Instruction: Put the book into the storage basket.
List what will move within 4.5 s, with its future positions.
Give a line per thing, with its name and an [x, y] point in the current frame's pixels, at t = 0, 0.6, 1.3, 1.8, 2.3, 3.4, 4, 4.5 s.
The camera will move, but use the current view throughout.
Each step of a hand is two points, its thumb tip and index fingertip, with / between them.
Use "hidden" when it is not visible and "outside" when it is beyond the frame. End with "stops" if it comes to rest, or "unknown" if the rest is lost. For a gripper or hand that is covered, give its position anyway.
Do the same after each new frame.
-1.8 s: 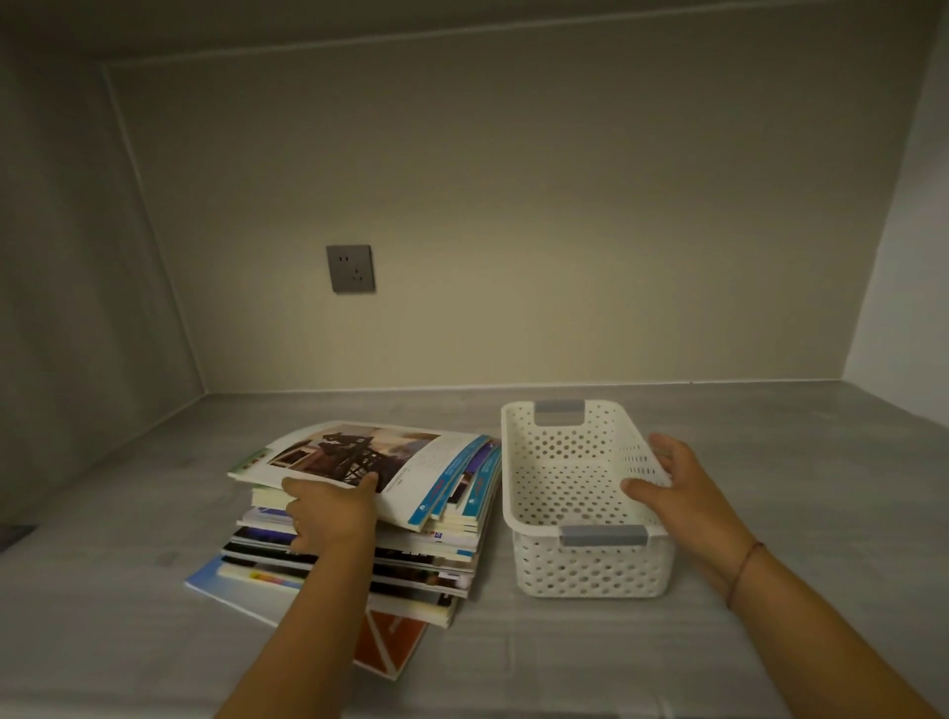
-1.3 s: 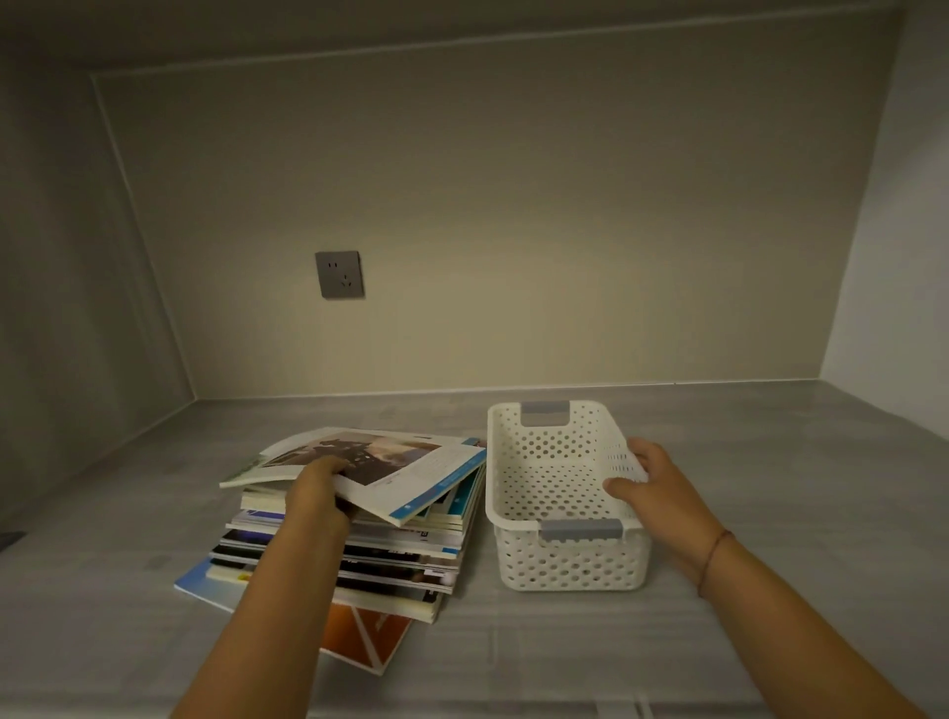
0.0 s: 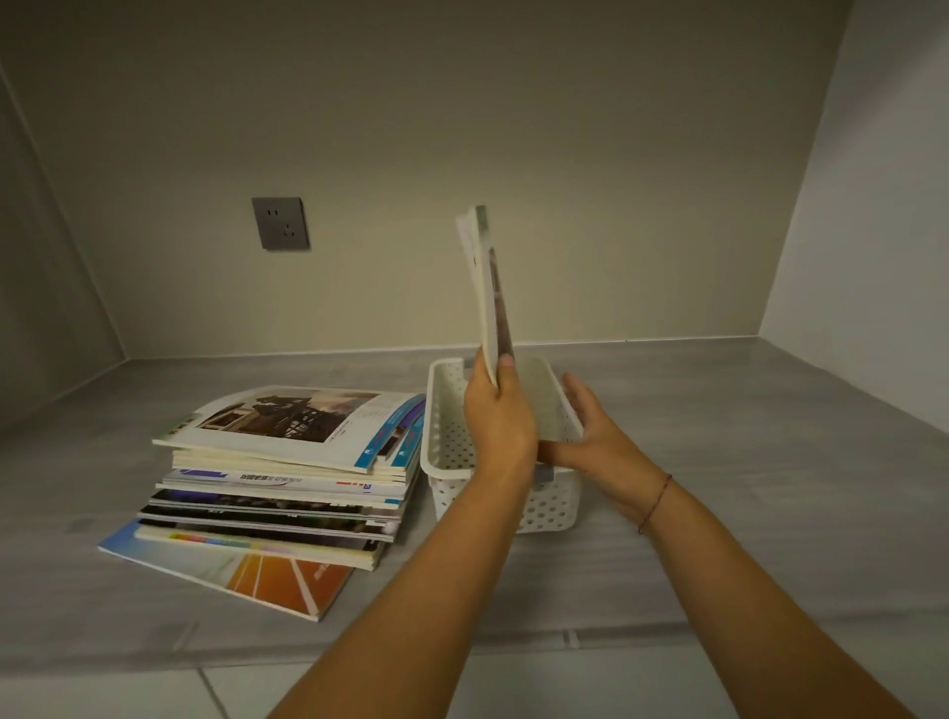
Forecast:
white magazine with green landscape cover: [491, 314] [564, 307] [582, 335] [582, 334] [570, 334] hidden hidden hidden
white magazine with green landscape cover: [294, 420] [294, 420] [294, 420] [288, 434] [303, 331] [568, 327] [544, 324] [560, 322]
left hand: [502, 351]/[507, 339] [597, 342]/[569, 317] [299, 428]/[197, 454] [280, 440]/[217, 463] [304, 333]/[308, 328] [562, 346]/[571, 347] [552, 337]/[550, 339] [574, 334]/[558, 334]
right hand: [526, 449]/[551, 384] [545, 431]/[544, 378] [562, 387]/[558, 365] [561, 388]/[560, 366] [560, 382]/[556, 359] [518, 399]/[541, 348] [544, 385]/[554, 340] [559, 385]/[554, 352]

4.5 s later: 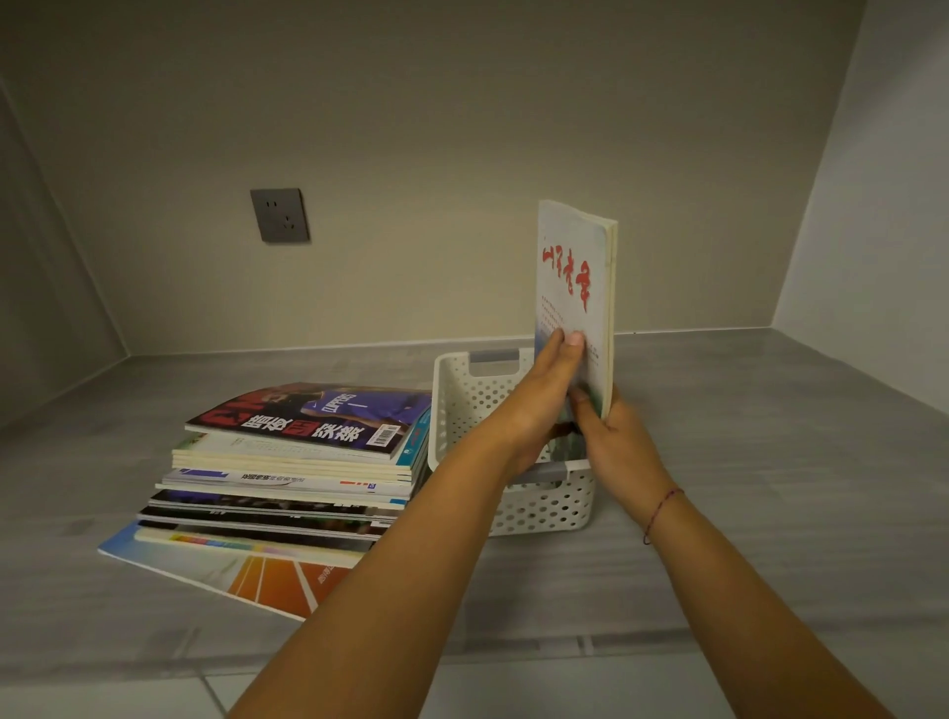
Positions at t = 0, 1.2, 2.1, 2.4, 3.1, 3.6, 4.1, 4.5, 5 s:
white magazine with green landscape cover: [572, 314] [578, 330] [583, 330] [581, 331] [577, 328] [577, 330] [576, 329] [579, 331] [593, 331]
NBA magazine with Clippers jersey cover: [311, 415] [300, 436] [307, 334] [313, 293] [285, 447] [294, 439] [290, 465] [290, 457] [273, 323]
white magazine with pink cover: hidden hidden [184, 430] [191, 410] [121, 550] stops
left hand: [586, 327]/[568, 327] [301, 455]/[218, 468] [310, 340]/[318, 325] [333, 315]/[338, 296] [270, 479]/[274, 480] [276, 463]/[260, 485] [331, 506]/[324, 507] [288, 473]/[290, 483] [321, 326]/[329, 331]

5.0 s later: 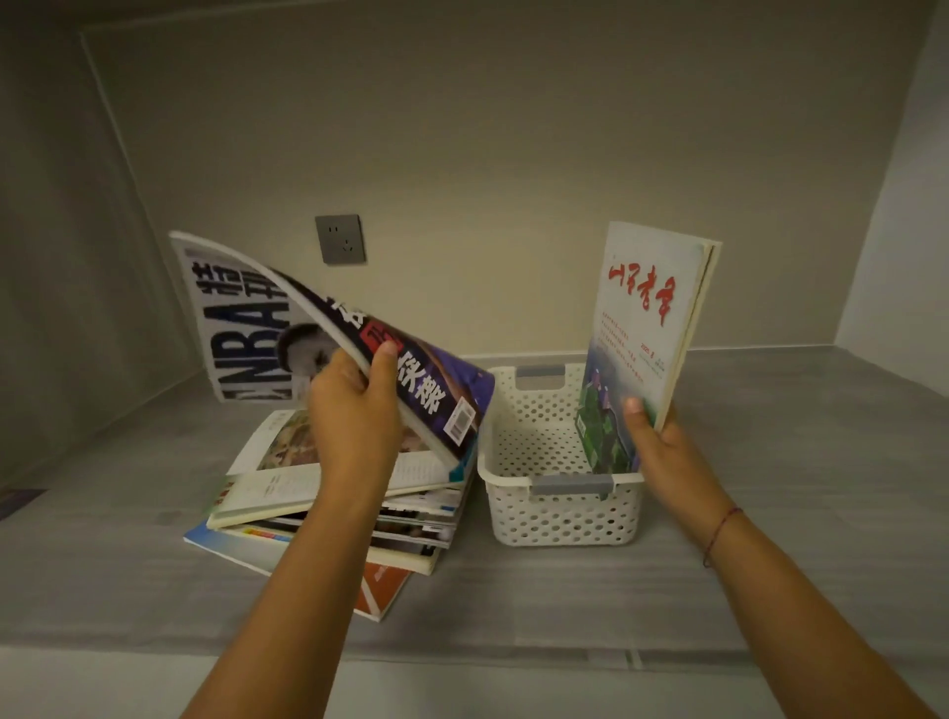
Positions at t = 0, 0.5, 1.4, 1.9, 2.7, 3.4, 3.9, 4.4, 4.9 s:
NBA magazine with Clippers jersey cover: [348, 338] [516, 343] [611, 348] [603, 351] [603, 352] [600, 355] [628, 349] [624, 346] hidden
white magazine with pink cover: [289, 463] [289, 463] [289, 463] [347, 451] [354, 453] [434, 267] [579, 301] [562, 328] [618, 336]
left hand: [386, 340]/[393, 345] [562, 378]/[556, 384] [597, 422]/[577, 350] [334, 474]/[294, 503] [336, 480]/[315, 482] [447, 276]/[451, 274] [585, 350]/[577, 349] [589, 367]/[588, 359] [640, 476]/[627, 359]
right hand: [626, 394]/[626, 366] [627, 386]/[624, 357] [611, 398]/[608, 361] [613, 405]/[606, 373] [613, 403]/[607, 376] [613, 406]/[607, 379] [622, 392]/[615, 360] [623, 396]/[610, 355] [603, 412]/[614, 352]

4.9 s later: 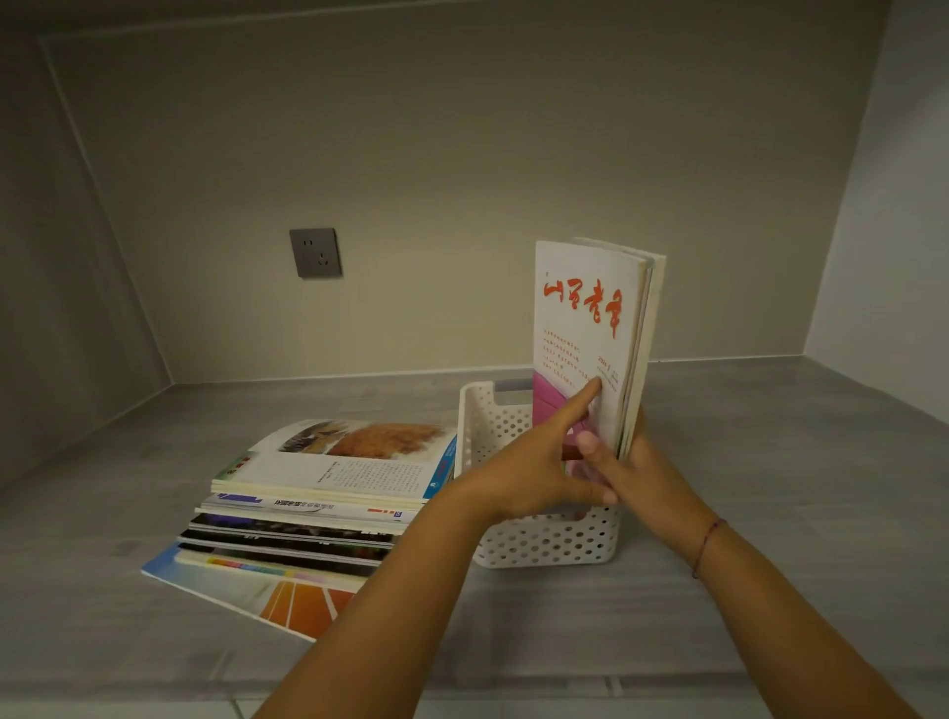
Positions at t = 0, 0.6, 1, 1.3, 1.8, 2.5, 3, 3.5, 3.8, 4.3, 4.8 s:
white magazine with brown landscape cover: [341, 457] [341, 457] [341, 457] [341, 457] [315, 478] [298, 438] [474, 344] [593, 355] [592, 356] [589, 365] [587, 364]
left hand: [617, 493]/[602, 374] [468, 413]/[462, 381] [348, 461]/[231, 494] [331, 490]/[230, 496] [291, 488]/[243, 513] [297, 414]/[295, 403] [470, 316]/[473, 325] [603, 416]/[596, 391] [597, 415]/[601, 395] [317, 474]/[233, 498] [313, 495]/[212, 505]
right hand: [577, 430]/[589, 367] [582, 435]/[597, 380] [585, 438]/[602, 382] [586, 440]/[599, 384] [585, 441]/[597, 383] [583, 437]/[595, 383] [580, 434]/[592, 381] [559, 450]/[582, 384] [571, 457]/[585, 381] [576, 459]/[595, 397] [580, 458]/[595, 395]

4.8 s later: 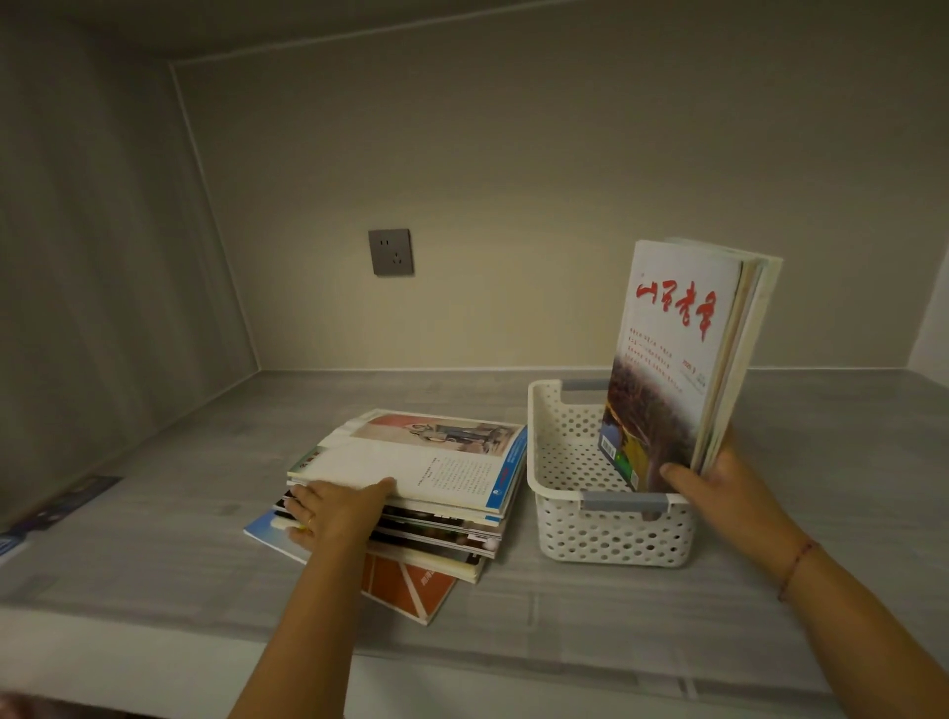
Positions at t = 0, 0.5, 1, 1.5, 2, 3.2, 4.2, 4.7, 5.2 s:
white magazine with purple wind turbine cover: [415, 452] [413, 458] [413, 449] [537, 317] [661, 353] [662, 364] [659, 364] [669, 356] hidden
white magazine with brown landscape cover: hidden hidden hidden [391, 446] [391, 446] [402, 473] [449, 318] [628, 341] [676, 353]
left hand: [389, 477]/[301, 478] [385, 472]/[361, 493] [393, 440]/[375, 424] [541, 310]/[544, 303] [677, 414]/[671, 387] [381, 499]/[309, 499] [465, 319]/[462, 307] [620, 369]/[606, 343] [695, 401]/[675, 377]
right hand: [655, 460]/[673, 398] [650, 465]/[660, 406] [656, 462]/[662, 400] [651, 459]/[667, 397] [631, 469]/[658, 387] [653, 468]/[668, 397] [650, 468]/[661, 408] [653, 465]/[669, 390] [637, 464]/[667, 388]

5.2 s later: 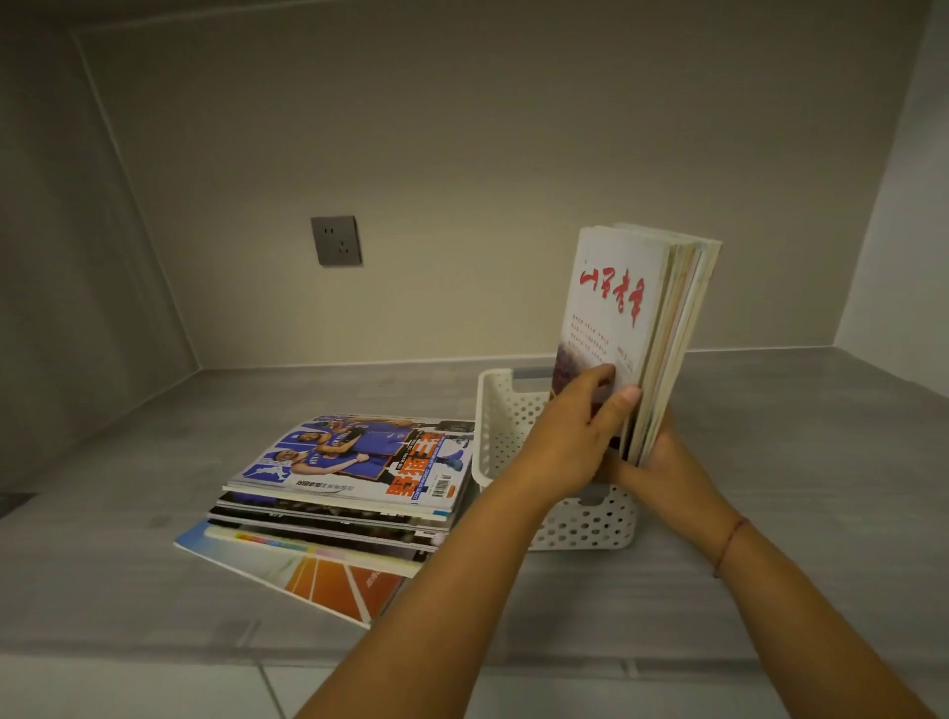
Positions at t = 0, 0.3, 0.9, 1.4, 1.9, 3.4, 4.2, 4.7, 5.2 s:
NBA magazine with dark blue cover: [360, 457] [360, 457] [360, 457] [331, 483] [327, 347] [599, 335] [595, 352] stops
white magazine with orange tree picture: hidden hidden hidden hidden [350, 470] [350, 470] [350, 470] [325, 494] [302, 343]
left hand: [632, 385]/[616, 362] [408, 388]/[410, 383] [334, 493]/[222, 505] [308, 498]/[296, 501] [343, 333]/[336, 319] [651, 431]/[607, 358] [352, 483]/[248, 489] [298, 509]/[268, 510] [334, 335]/[331, 318]
right hand: [581, 451]/[609, 374] [596, 448]/[617, 386] [598, 452]/[620, 382] [597, 452]/[617, 383] [597, 452]/[617, 385] [594, 457]/[608, 378] [597, 461]/[609, 400] stops

